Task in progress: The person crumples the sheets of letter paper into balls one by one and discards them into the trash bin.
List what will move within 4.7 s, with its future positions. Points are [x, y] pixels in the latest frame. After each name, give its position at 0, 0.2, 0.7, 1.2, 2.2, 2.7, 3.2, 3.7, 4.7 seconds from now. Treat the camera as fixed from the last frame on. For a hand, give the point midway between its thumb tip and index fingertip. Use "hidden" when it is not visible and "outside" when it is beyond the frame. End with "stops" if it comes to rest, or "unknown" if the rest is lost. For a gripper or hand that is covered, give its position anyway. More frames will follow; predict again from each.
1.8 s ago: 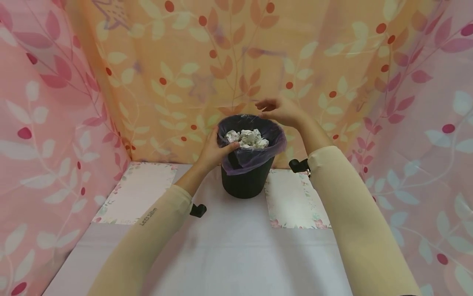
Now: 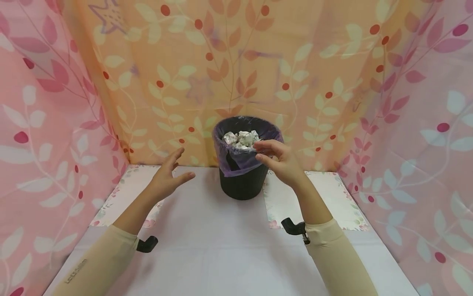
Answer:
floral-bordered white letter paper: [132, 192] [132, 192] [132, 192] [132, 192] [148, 196] [161, 201] [175, 206] [187, 214] [185, 213]
left hand: [187, 161] [178, 170] [149, 183] [123, 195] [125, 211] [136, 216] [149, 222] [157, 232] [151, 232]
right hand: [255, 152] [247, 160] [221, 182] [215, 193] [214, 196] [210, 197] [206, 195] [203, 193] [201, 196]

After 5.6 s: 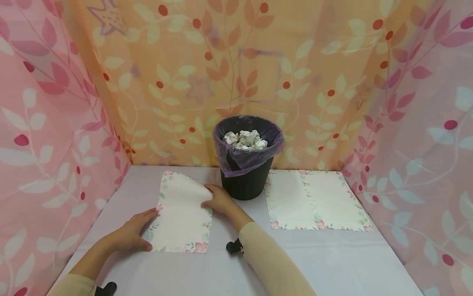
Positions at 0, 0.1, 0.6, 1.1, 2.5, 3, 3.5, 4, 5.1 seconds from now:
floral-bordered white letter paper: [183, 211] [182, 210] [179, 209] [179, 205] [211, 199] [228, 197] [237, 196] [232, 198] [221, 190]
left hand: [153, 232] [153, 231] [150, 210] [142, 189] [184, 190] [200, 191] [224, 206] [228, 209] [210, 196]
right hand: [201, 195] [200, 193] [197, 190] [200, 194] [233, 198] [245, 188] [250, 184] [235, 194] [234, 192]

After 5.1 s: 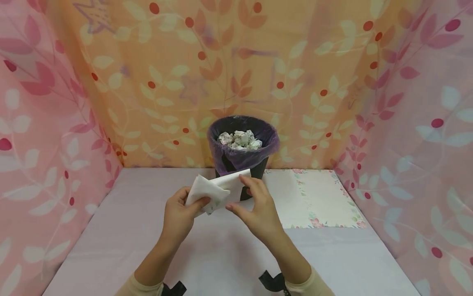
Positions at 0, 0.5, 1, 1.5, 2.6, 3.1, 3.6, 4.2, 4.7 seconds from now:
floral-bordered white letter paper: [218, 192] [223, 202] [225, 206] [224, 208] [219, 211] [222, 209] [224, 210] [232, 206] [219, 213]
left hand: [206, 198] [220, 210] [217, 201] [216, 207] [221, 207] [222, 209] [219, 212] [220, 205] [226, 210]
right hand: [231, 193] [221, 203] [226, 209] [230, 205] [229, 205] [228, 198] [226, 202] [237, 193] [227, 205]

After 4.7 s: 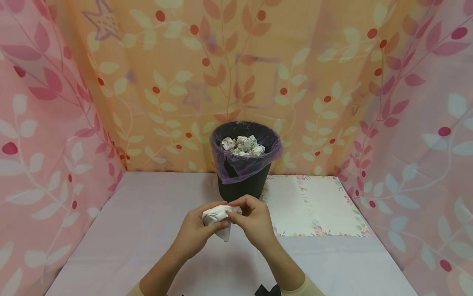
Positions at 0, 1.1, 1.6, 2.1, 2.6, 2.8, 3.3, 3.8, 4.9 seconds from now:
floral-bordered white letter paper: [220, 219] [225, 210] [222, 210] [220, 210] [225, 219] [224, 218] [218, 204] [220, 210] [219, 211]
left hand: [227, 216] [223, 211] [216, 211] [221, 210] [222, 223] [222, 221] [217, 208] [213, 209] [217, 214]
right hand: [228, 211] [230, 213] [224, 208] [230, 207] [231, 214] [233, 209] [227, 201] [225, 209] [223, 214]

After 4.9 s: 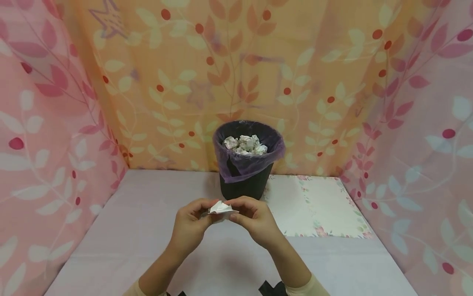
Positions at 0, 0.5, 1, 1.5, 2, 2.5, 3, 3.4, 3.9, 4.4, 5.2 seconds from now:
floral-bordered white letter paper: [222, 210] [232, 210] [228, 210] [220, 208] [219, 203] [224, 205] [230, 208] [226, 207] [226, 205] [226, 208] [228, 213]
left hand: [220, 212] [230, 219] [225, 216] [217, 211] [212, 207] [222, 204] [227, 213] [222, 210] [223, 206] [226, 212] [222, 217]
right hand: [225, 213] [236, 201] [230, 209] [223, 207] [221, 206] [223, 208] [229, 212] [222, 213] [227, 209] [228, 209] [231, 217]

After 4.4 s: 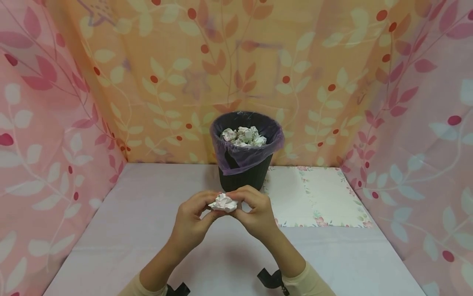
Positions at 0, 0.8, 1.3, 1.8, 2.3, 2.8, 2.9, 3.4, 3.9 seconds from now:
floral-bordered white letter paper: [223, 203] [226, 208] [223, 203] [226, 197] [237, 187] [243, 181] [243, 181] [244, 179] [248, 176]
left hand: [223, 207] [220, 211] [222, 210] [222, 203] [213, 190] [211, 164] [212, 158] [215, 138] [219, 132]
right hand: [225, 204] [228, 212] [223, 205] [226, 200] [239, 190] [247, 185] [247, 185] [249, 184] [252, 182]

